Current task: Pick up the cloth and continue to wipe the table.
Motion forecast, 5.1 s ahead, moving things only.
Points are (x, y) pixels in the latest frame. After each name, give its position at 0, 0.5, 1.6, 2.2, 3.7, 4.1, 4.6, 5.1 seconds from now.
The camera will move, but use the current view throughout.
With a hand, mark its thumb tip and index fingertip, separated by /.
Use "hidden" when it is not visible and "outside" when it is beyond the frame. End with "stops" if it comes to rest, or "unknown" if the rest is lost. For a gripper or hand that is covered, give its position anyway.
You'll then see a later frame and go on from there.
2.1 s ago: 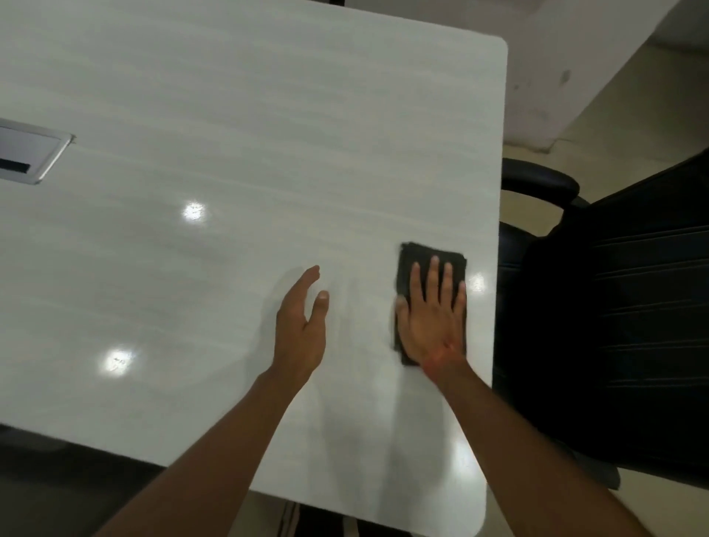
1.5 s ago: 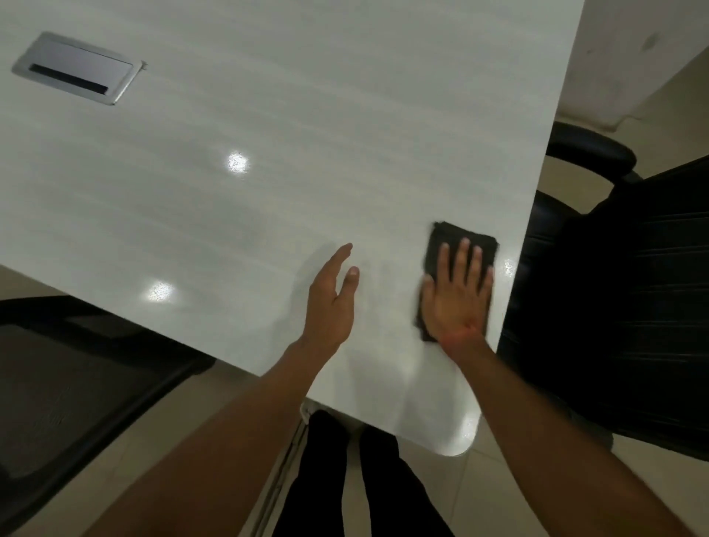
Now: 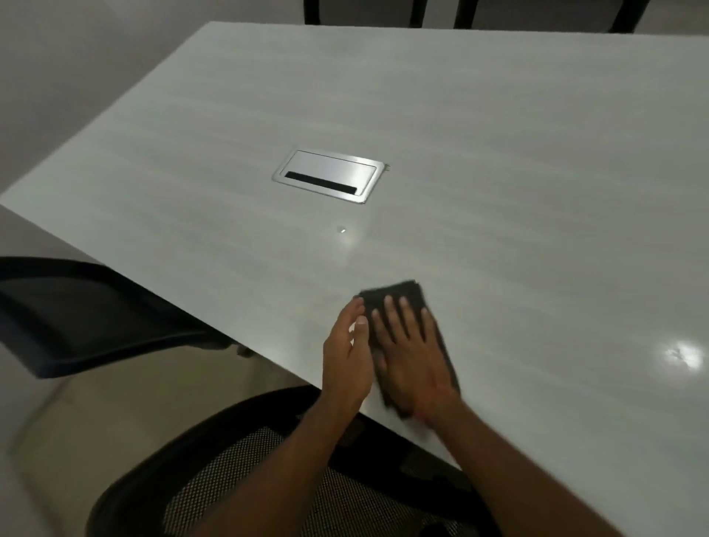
dark folded cloth: (408, 348) (405, 254) (338, 205) (352, 186) (285, 169) (282, 187) (284, 164) (303, 177)
left hand: (360, 317)/(364, 297) (291, 264)/(299, 248) (238, 213)/(244, 196) (238, 214)/(240, 191) (242, 213)/(243, 191) (224, 194)/(233, 183) (291, 163)/(288, 147) (309, 183)/(312, 159)
right hand: (379, 348)/(382, 314) (380, 251)/(398, 226) (323, 197)/(342, 183) (336, 177)/(359, 167) (269, 164)/(278, 146) (267, 177)/(281, 163) (327, 188)/(347, 175) (338, 184)/(362, 176)

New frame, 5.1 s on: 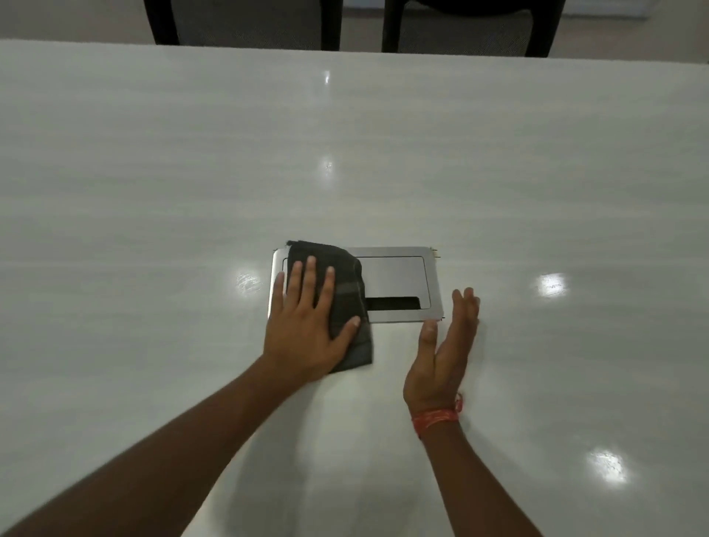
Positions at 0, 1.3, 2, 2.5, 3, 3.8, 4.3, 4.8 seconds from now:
dark folded cloth: (328, 306) (411, 374) (382, 468) (382, 470) (390, 455) outside (193, 414) (257, 381)
left hand: (350, 316)/(323, 270) (438, 400)/(418, 342) (417, 503)/(366, 425) (338, 482)/(308, 414) (337, 476)/(311, 416) (165, 486)/(159, 432) (88, 447)/(99, 400) (84, 423)/(92, 369)
right hand: (435, 318)/(455, 291) (475, 365)/(474, 340) (403, 383)/(413, 352) (379, 428)/(415, 405) (409, 423)/(425, 376) outside/(268, 479) (162, 409)/(184, 359) (225, 370)/(264, 331)

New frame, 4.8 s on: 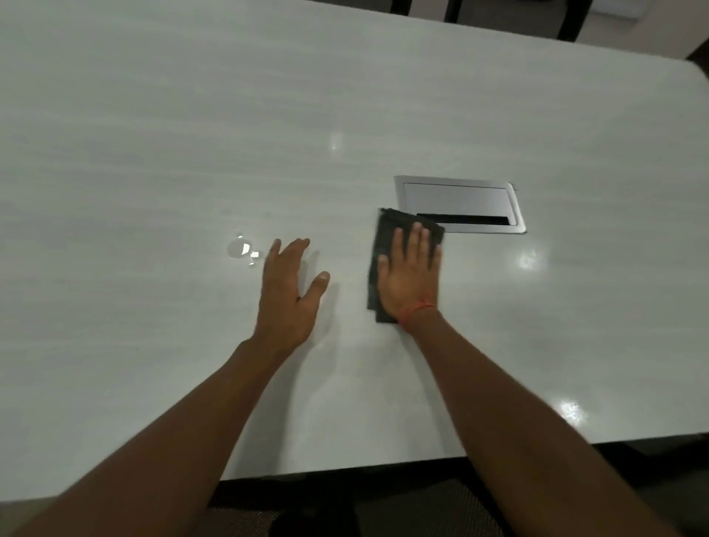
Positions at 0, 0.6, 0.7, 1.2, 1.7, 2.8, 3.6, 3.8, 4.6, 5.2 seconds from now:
dark folded cloth: (404, 267) (380, 251) (319, 251) (344, 258) (264, 335) outside outside outside (41, 395) (153, 383)
left hand: (322, 272)/(306, 242) (278, 253)/(264, 222) (241, 252)/(229, 220) (128, 268)/(131, 236) (57, 235)/(65, 208) outside outside outside outside outside/(4, 266)
right hand: (386, 256)/(405, 232) (359, 240)/(377, 219) (297, 240)/(313, 214) (322, 243)/(349, 227) (235, 325)/(259, 294) outside outside outside (5, 393)/(50, 344) (128, 375)/(164, 332)

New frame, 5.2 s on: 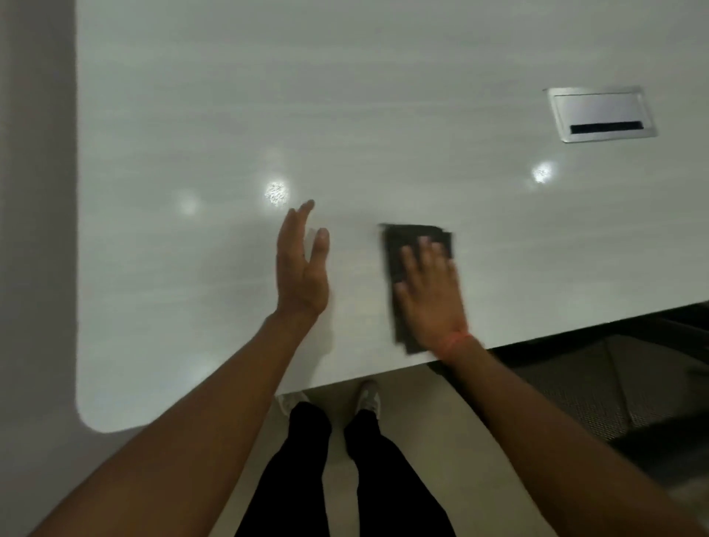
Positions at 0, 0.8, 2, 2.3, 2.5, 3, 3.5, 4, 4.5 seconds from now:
dark folded cloth: (422, 288) (581, 212) (501, 185) (429, 233) (488, 227) (474, 259) (449, 250) (388, 195) (409, 165)
left hand: (322, 230)/(313, 204) (418, 244)/(398, 218) (414, 241)/(380, 211) (420, 242)/(372, 204) (422, 241)/(373, 206) (420, 242)/(376, 207) (426, 243)/(375, 207) stops
right hand: (403, 284)/(412, 250) (567, 200)/(578, 185) (483, 179)/(489, 155) (417, 237)/(407, 203) (472, 224)/(468, 193) (459, 261)/(453, 226) (438, 254)/(430, 219) (375, 194)/(368, 161) (390, 161)/(391, 129)

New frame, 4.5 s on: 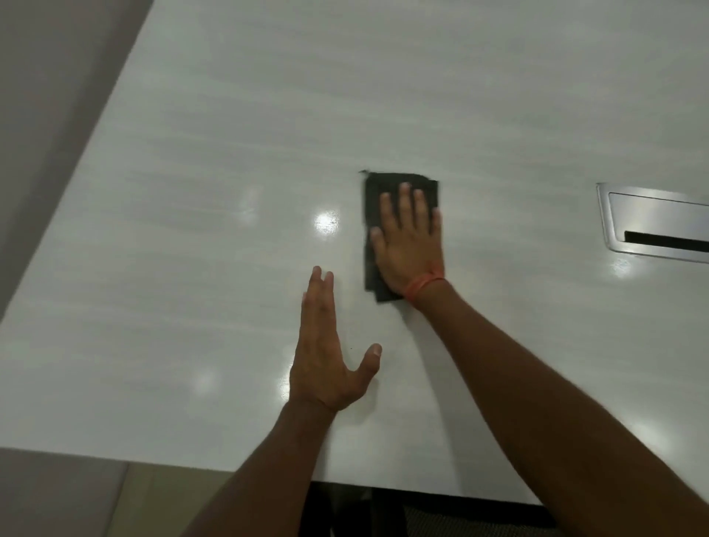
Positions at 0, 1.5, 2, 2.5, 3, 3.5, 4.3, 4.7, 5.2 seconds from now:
dark folded cloth: (402, 236) (129, 288) (146, 277) (235, 261) (101, 359) (190, 395) (428, 342) (342, 388) (349, 340)
left hand: (379, 336)/(330, 274) (168, 280)/(166, 241) (185, 275)/(194, 234) (269, 263)/(281, 225) (142, 337)/(125, 295) (231, 373)/(207, 328) (468, 351)/(468, 307) (385, 387)/(377, 337) (390, 341)/(383, 296)
right hand: (378, 227)/(392, 194) (337, 225)/(352, 197) (338, 225)/(351, 195) (338, 225)/(350, 197) (337, 239)/(340, 211) (377, 323)/(371, 290) (517, 354)/(513, 326) (494, 362)/(491, 334) (507, 361)/(504, 335)

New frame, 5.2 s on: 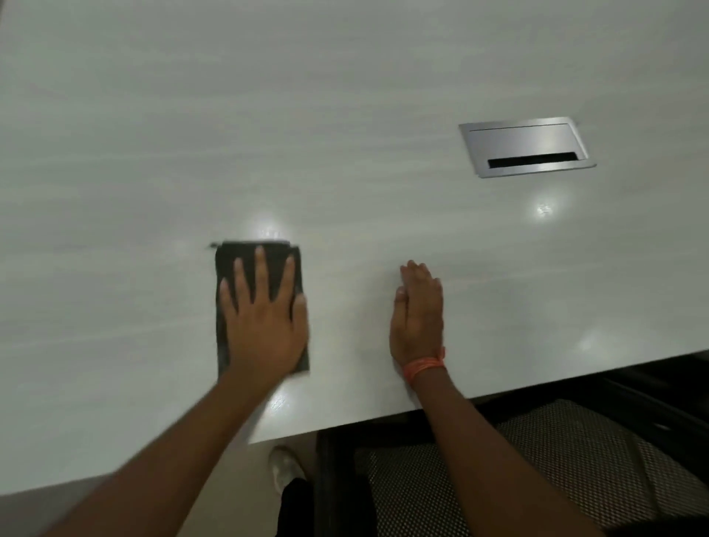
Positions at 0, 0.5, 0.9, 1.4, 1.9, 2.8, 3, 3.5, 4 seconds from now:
dark folded cloth: (261, 309) (374, 262) (394, 280) (398, 296) (431, 250) (638, 310) (697, 233) (645, 222) (560, 193)
left hand: (300, 299)/(286, 263) (408, 251)/(398, 220) (391, 243)/(387, 228) (399, 240)/(379, 216) (405, 254)/(390, 232) (550, 235)/(526, 217) (600, 233)/(564, 217) (562, 185)/(525, 171) (582, 183)/(519, 164)
right hand: (405, 288)/(403, 268) (423, 283)/(420, 264) (408, 257)/(402, 233) (371, 300)/(386, 246) (414, 237)/(431, 206) (620, 308)/(613, 268) (685, 216)/(687, 205) (629, 208)/(632, 186) (549, 186)/(534, 161)

